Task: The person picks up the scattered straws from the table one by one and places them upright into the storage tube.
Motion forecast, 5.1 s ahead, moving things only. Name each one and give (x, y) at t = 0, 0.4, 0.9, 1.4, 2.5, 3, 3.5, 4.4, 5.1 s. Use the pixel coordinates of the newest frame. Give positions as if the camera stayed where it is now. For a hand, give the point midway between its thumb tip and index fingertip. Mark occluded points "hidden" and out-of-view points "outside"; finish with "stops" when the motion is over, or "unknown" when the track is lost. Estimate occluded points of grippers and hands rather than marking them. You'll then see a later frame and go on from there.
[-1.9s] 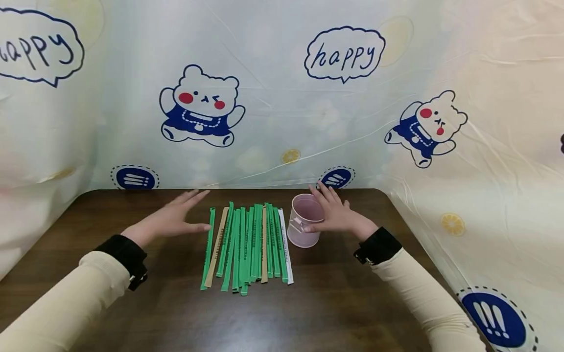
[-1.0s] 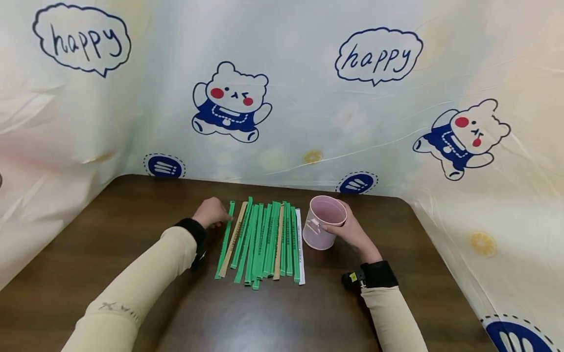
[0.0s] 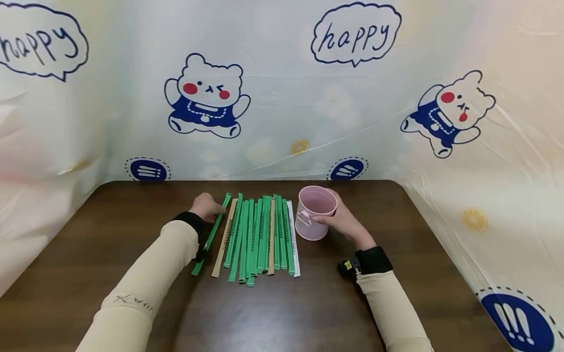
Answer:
green wrapped straw: (212, 234) (212, 216) (255, 159) (312, 150) (339, 186) stops
left hand: (213, 211) (213, 192) (250, 141) (303, 131) (333, 178) (331, 180) (308, 171) (220, 191) (222, 215)

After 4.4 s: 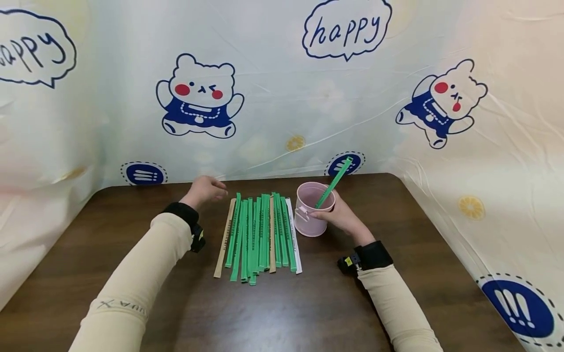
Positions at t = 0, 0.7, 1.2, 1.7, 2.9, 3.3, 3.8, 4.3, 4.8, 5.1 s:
brown paper-wrapped straw: (226, 238) (226, 238) (216, 237) (216, 222) (309, 160) (310, 176) (316, 178) (314, 179) (319, 177) (309, 176)
left hand: (218, 192) (221, 215) (221, 213) (219, 196) (303, 144) (304, 163) (309, 169) (307, 169) (309, 170) (301, 164)

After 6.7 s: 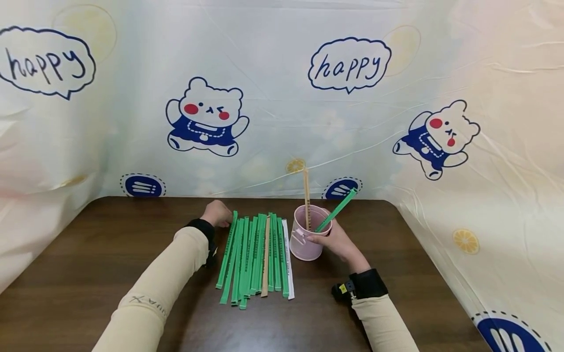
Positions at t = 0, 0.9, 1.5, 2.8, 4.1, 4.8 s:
green wrapped straw: (227, 249) (223, 251) (216, 247) (261, 145) (314, 201) (322, 202)
left hand: (223, 220) (224, 224) (220, 220) (253, 117) (311, 186) (313, 187)

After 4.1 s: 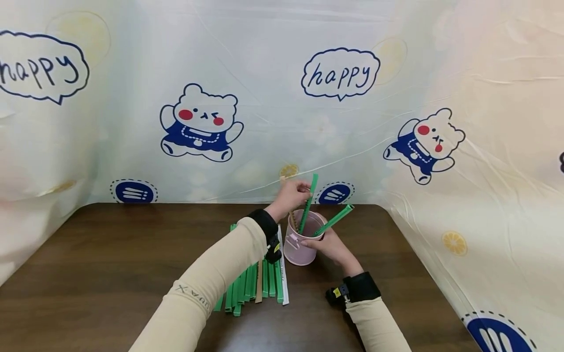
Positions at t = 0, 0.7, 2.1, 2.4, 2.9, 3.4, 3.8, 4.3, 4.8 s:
green wrapped straw: (219, 302) (219, 302) (219, 302) (219, 302) (219, 302) (215, 267) (205, 252) (252, 183) (311, 193)
left hand: (304, 191) (307, 192) (223, 204) (219, 229) (220, 237) (220, 234) (209, 221) (250, 156) (305, 167)

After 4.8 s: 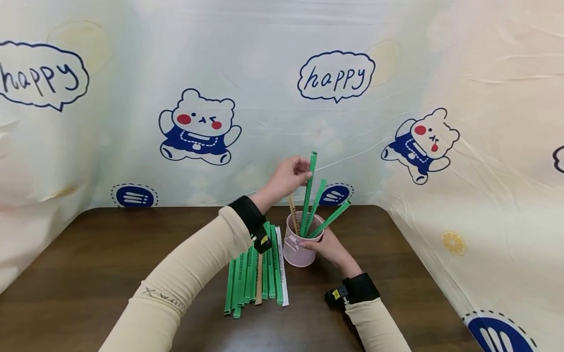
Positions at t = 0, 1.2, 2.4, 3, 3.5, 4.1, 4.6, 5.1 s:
green wrapped straw: (308, 195) (302, 211) (293, 208) (298, 211) stops
green wrapped straw: (230, 283) (230, 283) (230, 283) (230, 283) (230, 283) (230, 283) (230, 283) (228, 270)
left hand: (302, 169) (290, 200) (279, 200) (277, 200) (239, 202) (223, 237) (226, 240) (222, 233)

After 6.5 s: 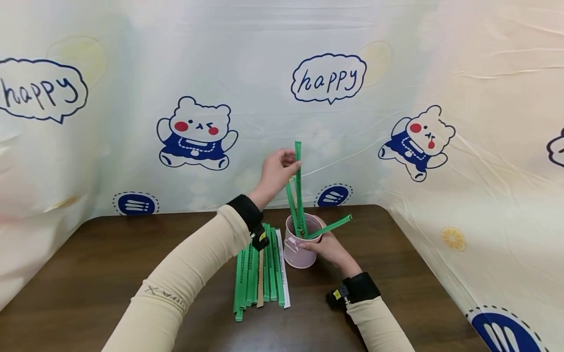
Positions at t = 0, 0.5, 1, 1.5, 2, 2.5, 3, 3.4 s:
green wrapped straw: (299, 186) (306, 192) (308, 192) (302, 201) (302, 207) stops
left hand: (291, 158) (299, 168) (303, 168) (296, 181) (295, 193) (292, 192) (278, 177) (249, 180)

